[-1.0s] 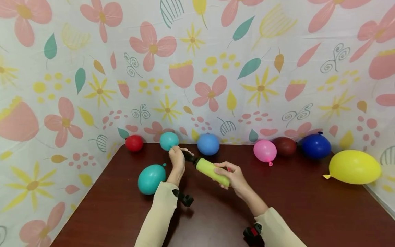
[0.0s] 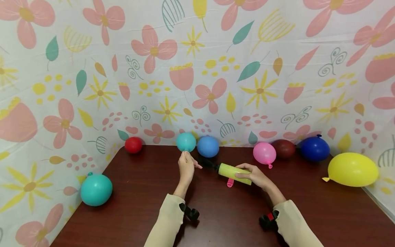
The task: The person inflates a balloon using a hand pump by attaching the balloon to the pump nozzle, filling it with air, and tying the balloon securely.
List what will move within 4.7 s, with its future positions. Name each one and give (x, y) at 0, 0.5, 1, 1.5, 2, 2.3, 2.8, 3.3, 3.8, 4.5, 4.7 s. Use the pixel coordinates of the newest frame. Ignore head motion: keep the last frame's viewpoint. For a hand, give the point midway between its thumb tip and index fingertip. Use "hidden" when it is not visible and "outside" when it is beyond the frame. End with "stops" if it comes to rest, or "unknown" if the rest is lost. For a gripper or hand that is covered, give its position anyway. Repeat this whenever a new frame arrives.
small teal balloon: (186, 142) (194, 141) (191, 144) (199, 143) (208, 143) (207, 144) (204, 141) (208, 143) (222, 150) (220, 171) (223, 174)
yellow-green hand pump: (230, 172) (233, 166) (225, 173) (218, 194) stops
left hand: (197, 155) (200, 157) (202, 158) (210, 160) (221, 159) (224, 159) (215, 155) (213, 159) (222, 166) stops
right hand: (242, 170) (250, 161) (238, 167) (233, 169) (216, 160) (220, 162) (223, 162) (230, 159) (226, 159) (225, 159) (227, 157)

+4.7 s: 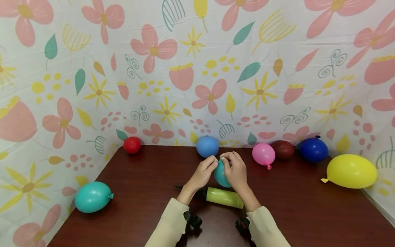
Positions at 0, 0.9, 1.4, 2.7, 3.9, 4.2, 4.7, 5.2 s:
small teal balloon: (222, 174) (221, 176) (217, 174) (221, 157) (214, 146) (212, 149) (209, 149) (206, 145)
left hand: (223, 165) (221, 164) (219, 161) (215, 158) (219, 160) (220, 161) (222, 160) (211, 157)
right hand: (227, 157) (222, 162) (221, 162) (232, 157) (221, 161) (221, 161) (220, 161) (211, 168)

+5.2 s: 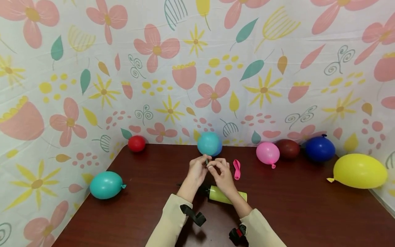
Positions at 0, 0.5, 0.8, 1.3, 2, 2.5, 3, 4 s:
small teal balloon: (209, 144) (197, 137) (213, 142) (204, 141) (227, 147) (246, 153) (249, 159) (249, 159)
left hand: (214, 155) (201, 149) (217, 153) (223, 155) (222, 157) (216, 159) (204, 164) (236, 168)
right hand: (214, 167) (210, 167) (218, 162) (224, 158) (239, 155) (261, 156) (268, 153) (228, 184)

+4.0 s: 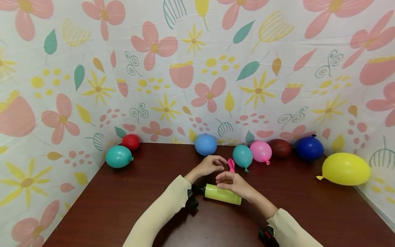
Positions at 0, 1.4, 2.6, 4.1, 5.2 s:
yellow-green hand pump: (216, 193) (222, 196) (238, 187) (244, 185) (244, 186)
uninflated pink balloon: (231, 165) (233, 169) (204, 160) (200, 170) (202, 168)
left hand: (231, 166) (241, 178) (213, 157) (210, 169) (212, 172)
right hand: (223, 182) (226, 194) (240, 185) (247, 182) (246, 183)

